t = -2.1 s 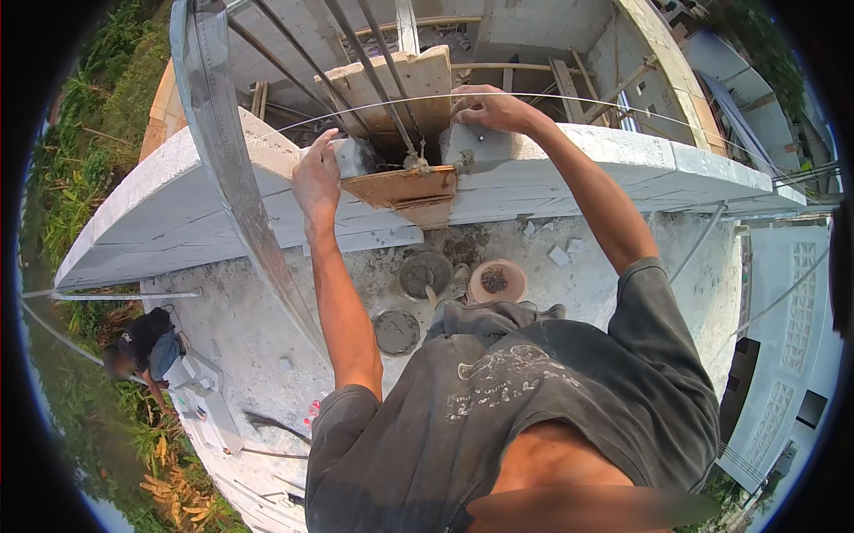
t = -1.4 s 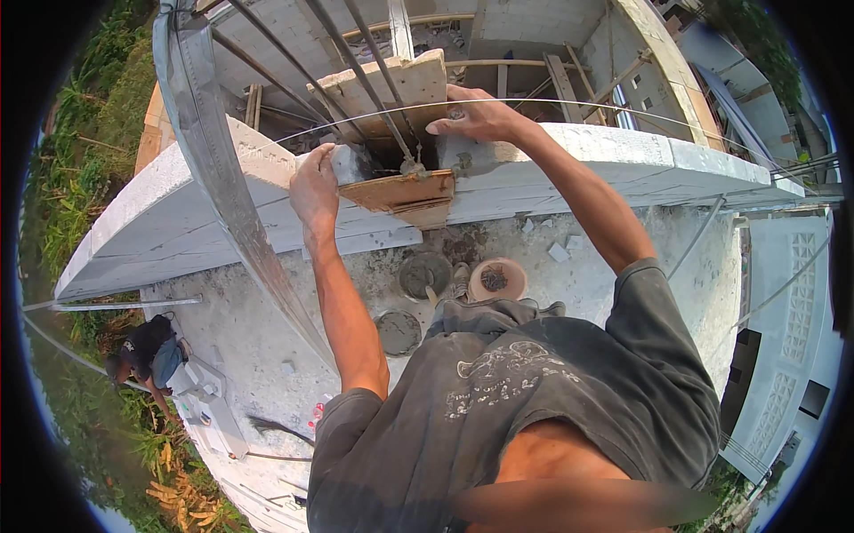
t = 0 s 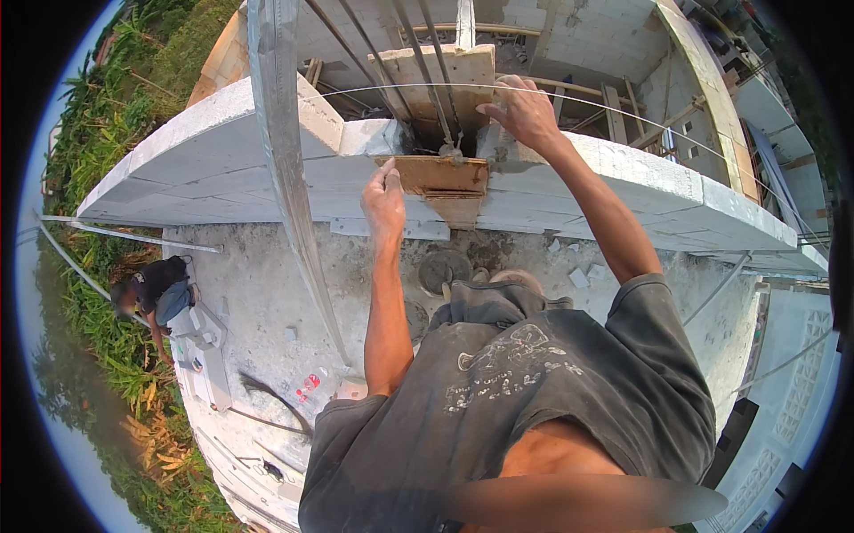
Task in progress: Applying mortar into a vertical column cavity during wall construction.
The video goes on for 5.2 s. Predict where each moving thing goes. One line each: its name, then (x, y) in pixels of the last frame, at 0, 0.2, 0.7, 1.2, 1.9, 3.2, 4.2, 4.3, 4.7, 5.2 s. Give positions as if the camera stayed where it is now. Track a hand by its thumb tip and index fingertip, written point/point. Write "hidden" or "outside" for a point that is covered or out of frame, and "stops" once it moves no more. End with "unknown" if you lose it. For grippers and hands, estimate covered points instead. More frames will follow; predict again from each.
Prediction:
left hand: (391, 169)/(385, 157) (404, 183)/(400, 172) (426, 216)/(428, 207) (380, 146)/(377, 129) (390, 124)/(381, 122) (388, 133)/(379, 126) (392, 141)/(390, 131) (390, 141)/(390, 132) (385, 129)/(381, 126) (379, 122)/(373, 120)
right hand: (484, 108)/(493, 87) (465, 146)/(470, 117) (410, 169)/(405, 169) (424, 161)/(415, 164) (407, 135)/(404, 130) (369, 197)/(372, 191) (456, 155)/(458, 150) (462, 153)/(464, 148) (506, 85)/(481, 56) (443, 30)/(413, 4)

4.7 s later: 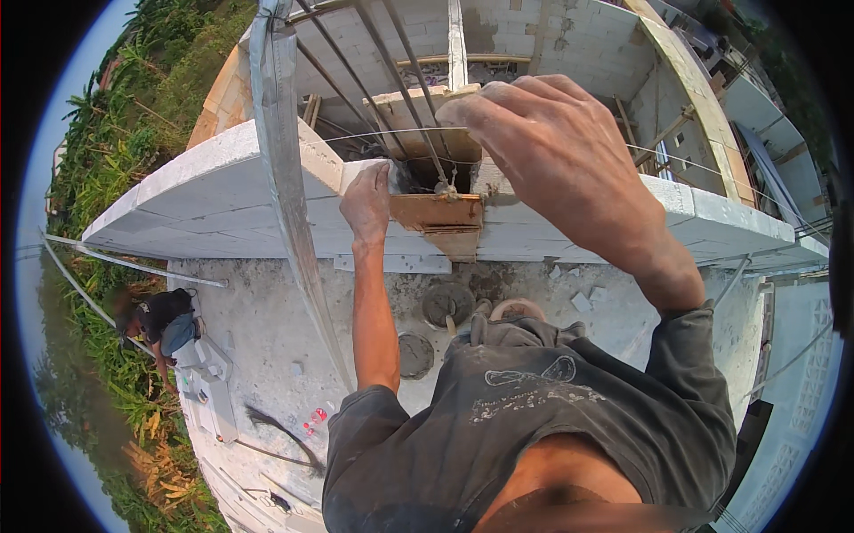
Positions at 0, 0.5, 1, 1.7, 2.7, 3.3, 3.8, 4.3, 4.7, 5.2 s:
left hand: (384, 170)/(380, 167) (378, 163)/(372, 161) (384, 161)/(379, 162) (383, 169)/(378, 171) (380, 191)/(379, 174) (398, 200)/(390, 170) (387, 184)/(382, 174) (491, 166)/(489, 143) (510, 159)/(510, 150) (515, 152)/(512, 150)
right hand: (494, 130)/(469, 103) (434, 72)/(404, 46) (376, 100)/(351, 102) (348, 124)/(351, 126) (403, 105)/(404, 99) (452, 92)/(450, 93) (491, 116)/(488, 117) (536, 141)/(525, 143) (567, 140)/(555, 135) (545, 191)/(527, 160)

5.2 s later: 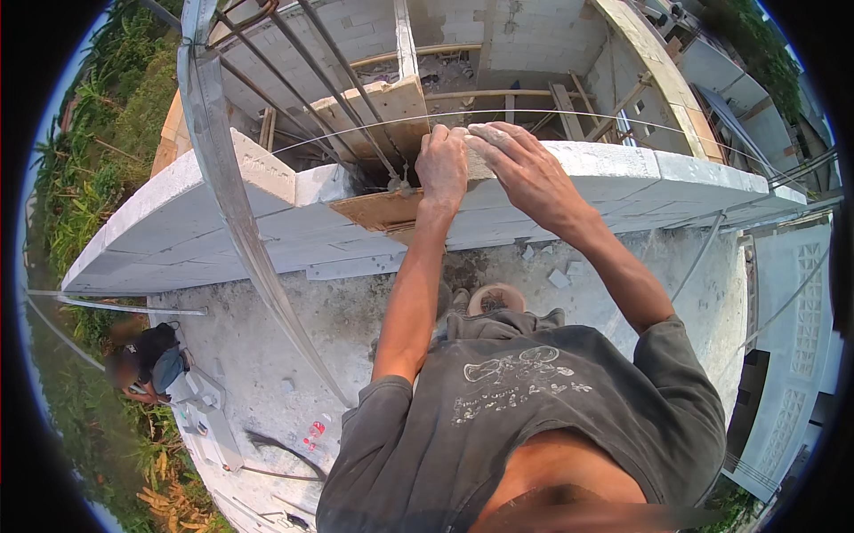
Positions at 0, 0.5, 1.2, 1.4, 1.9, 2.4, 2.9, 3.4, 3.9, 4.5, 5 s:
left hand: (466, 140)/(463, 139) (457, 146)/(456, 138) (334, 165)/(335, 161) (346, 165)/(345, 156) (362, 162)/(355, 150) stops
right hand: (499, 175)/(476, 146) (478, 143)/(462, 125) (457, 123)/(445, 129) (474, 130)/(460, 132) (472, 175)/(482, 173) (474, 179)/(473, 175) (478, 153)/(482, 153) (474, 146)/(476, 146) (457, 152)/(459, 149) (480, 171)/(483, 167) (461, 159)/(460, 156)

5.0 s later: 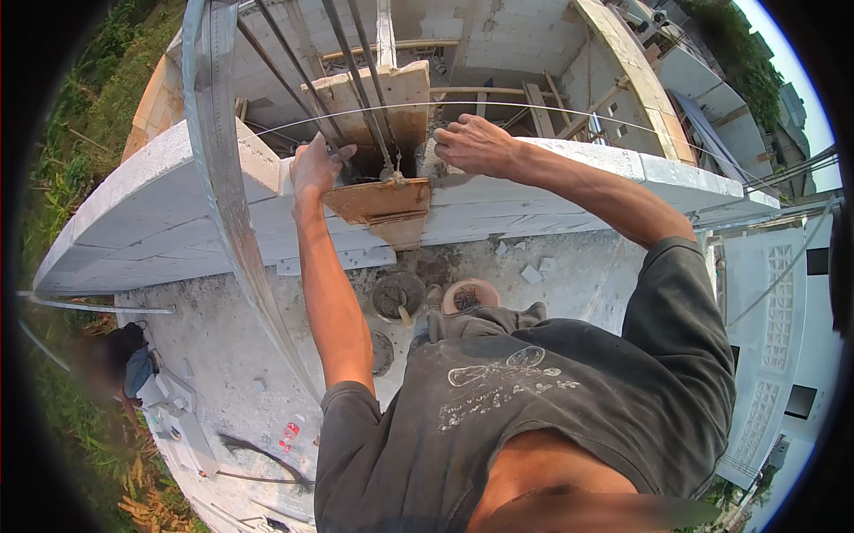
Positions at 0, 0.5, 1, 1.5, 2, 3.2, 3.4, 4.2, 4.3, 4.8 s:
pink plastic bucket of nails: (470, 298) (470, 298) (470, 298) (470, 298) (470, 298) (470, 298) (470, 298) (502, 301) (515, 300) (523, 300)
left hand: (354, 146)/(335, 135) (353, 148)/(337, 138) (340, 134)/(330, 122) (332, 127)/(329, 126) (324, 126)/(322, 140) (433, 412)/(429, 412) (442, 410)/(427, 415) (432, 395)/(424, 398) (432, 398)/(424, 401) (424, 414)/(420, 419)
right hand: (453, 151)/(451, 148) (472, 153)/(472, 140) (455, 154)/(469, 146) (425, 96)/(420, 92) (433, 102)/(444, 107) (517, 367)/(523, 354) (515, 377)/(513, 361) (522, 316)/(524, 318) (527, 322)/(529, 327) (409, 319)/(423, 312)

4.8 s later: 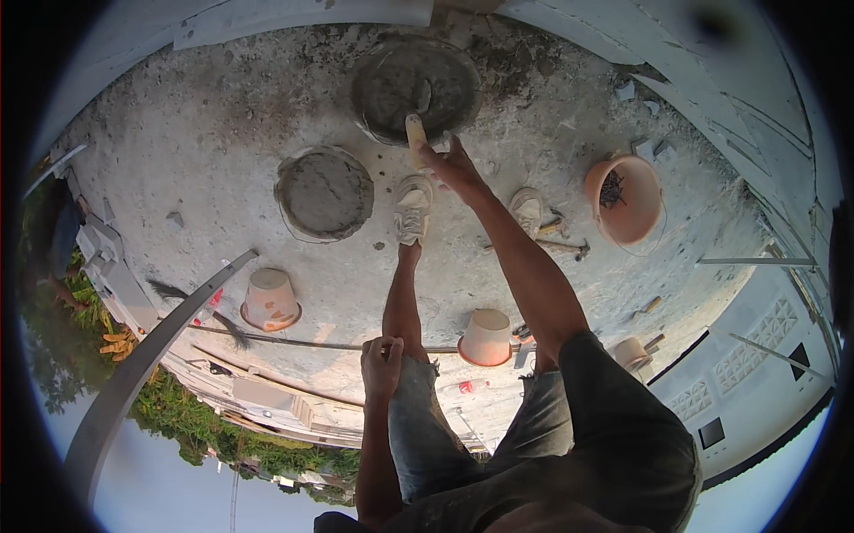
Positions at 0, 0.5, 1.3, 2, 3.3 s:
wooden-handled mortar trowel: (416, 117) (466, 120) (441, 119) (551, 227) hidden
left hand: (404, 340)/(396, 339) (408, 327)/(392, 324) (422, 347)/(409, 341) (429, 361)/(412, 337) (451, 314)/(425, 269)
right hand: (423, 146)/(452, 135) (497, 136)/(501, 118) (465, 142)/(464, 122) (592, 274)/(586, 242) unknown

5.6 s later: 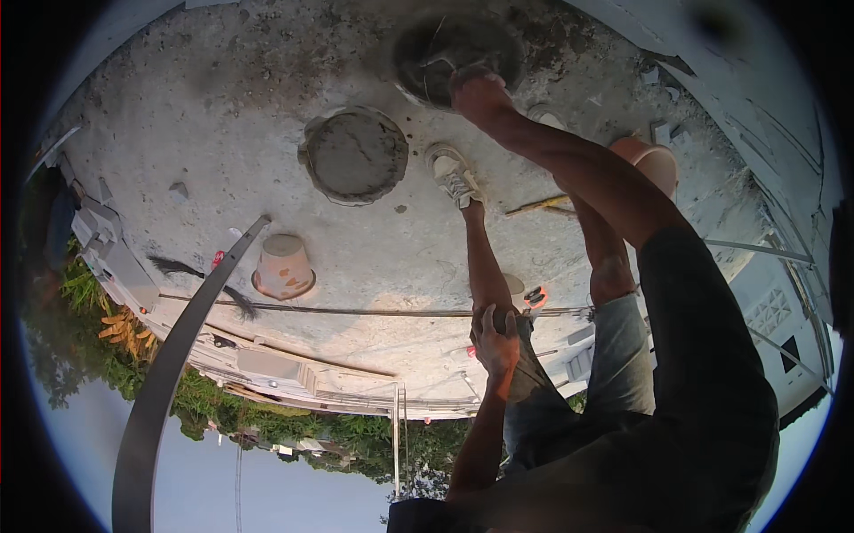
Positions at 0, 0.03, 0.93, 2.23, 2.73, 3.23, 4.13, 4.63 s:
wooden-handled mortar trowel: (451, 67) (461, 66) (489, 59) (540, 105) (789, 407) hidden hidden hidden
left hand: (512, 313)/(491, 302) (513, 311)/(491, 300) (413, 78)/(354, 78) (421, 177)/(385, 167) (473, 331)/(444, 295) (484, 316)/(455, 274) (518, 271)/(479, 230) (529, 272)/(487, 235)
right hand: (484, 91)/(478, 78) (491, 93)/(484, 80) (508, 78)/(508, 61) (593, 142)/(588, 118) (759, 464)/(779, 400) unknown

